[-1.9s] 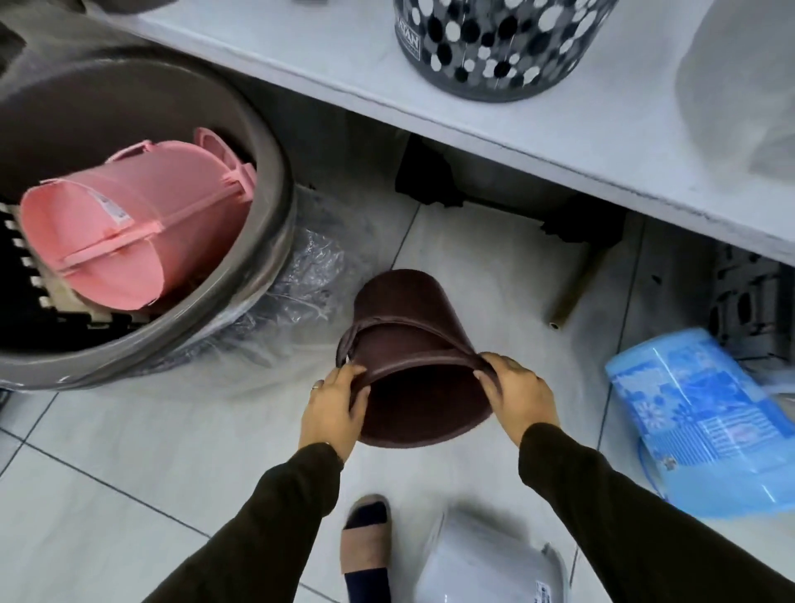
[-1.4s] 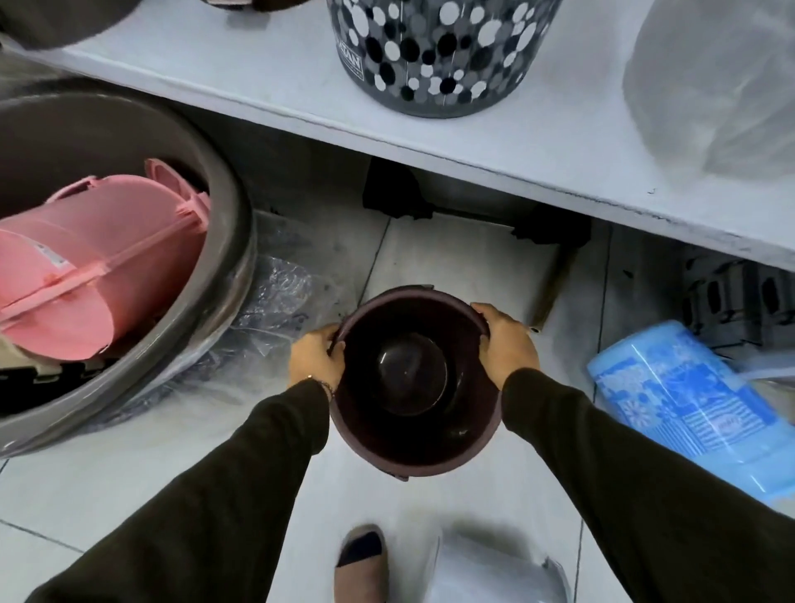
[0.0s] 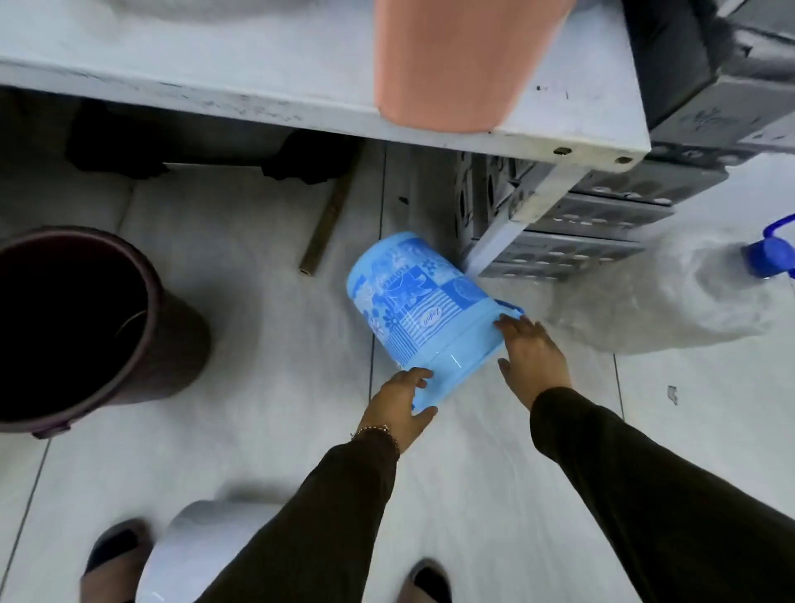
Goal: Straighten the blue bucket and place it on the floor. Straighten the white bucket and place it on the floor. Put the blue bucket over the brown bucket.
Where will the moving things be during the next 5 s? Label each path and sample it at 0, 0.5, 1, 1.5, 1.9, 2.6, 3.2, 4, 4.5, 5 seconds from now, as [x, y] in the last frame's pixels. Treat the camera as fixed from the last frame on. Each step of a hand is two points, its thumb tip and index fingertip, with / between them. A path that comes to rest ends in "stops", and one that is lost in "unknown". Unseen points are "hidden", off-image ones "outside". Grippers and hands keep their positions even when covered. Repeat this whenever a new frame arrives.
blue bucket: [426, 317] [450, 348] [427, 320] [431, 319] [431, 319] [431, 319] [431, 319] [425, 321] [189, 334] outside
white bucket: [199, 551] [199, 551] [199, 551] [199, 551] outside [279, 512] [296, 535] stops
left hand: [435, 410]/[431, 377] [406, 340]/[406, 326] [359, 340]/[340, 331] [339, 415]/[333, 351] [257, 587]/[309, 565] outside outside/[238, 554] [371, 373]/[363, 348] [96, 504]/[62, 451] outside
right hand: [508, 360]/[500, 323] [502, 309]/[506, 266] [500, 353]/[515, 321] [489, 405]/[501, 355] outside/[359, 552] outside outside/[371, 534] [452, 390]/[450, 387] [295, 448]/[316, 416] outside/[7, 322]

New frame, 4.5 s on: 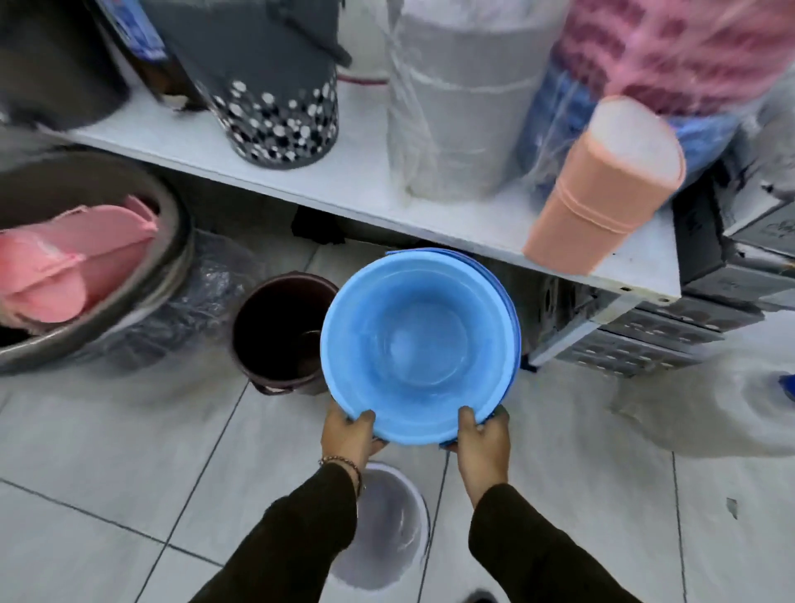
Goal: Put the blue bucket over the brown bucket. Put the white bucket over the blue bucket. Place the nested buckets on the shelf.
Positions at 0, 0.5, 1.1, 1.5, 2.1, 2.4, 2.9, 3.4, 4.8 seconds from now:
brown bucket: [283, 333] [283, 333] [283, 333] [283, 333] [283, 333] [283, 333] [283, 333] [283, 333] outside
blue bucket: [420, 346] [258, 288] [269, 325] [269, 346] [269, 346] [269, 346] [269, 346] [269, 346] outside
white bucket: [380, 526] [380, 526] [380, 526] [380, 526] [389, 504] [390, 409] [276, 316] [285, 334] outside
left hand: [372, 413]/[358, 386] [235, 366]/[220, 351] [250, 380]/[229, 387] [287, 456]/[269, 461] [327, 556]/[328, 516] [306, 471]/[300, 429] [219, 352]/[205, 329] [261, 362]/[229, 390] unknown
right hand: [464, 411]/[472, 400] [316, 327]/[340, 323] [327, 368]/[355, 363] [371, 468]/[401, 460] [420, 542]/[419, 541] [426, 448]/[438, 434] [306, 328]/[316, 316] [314, 358]/[358, 341] outside

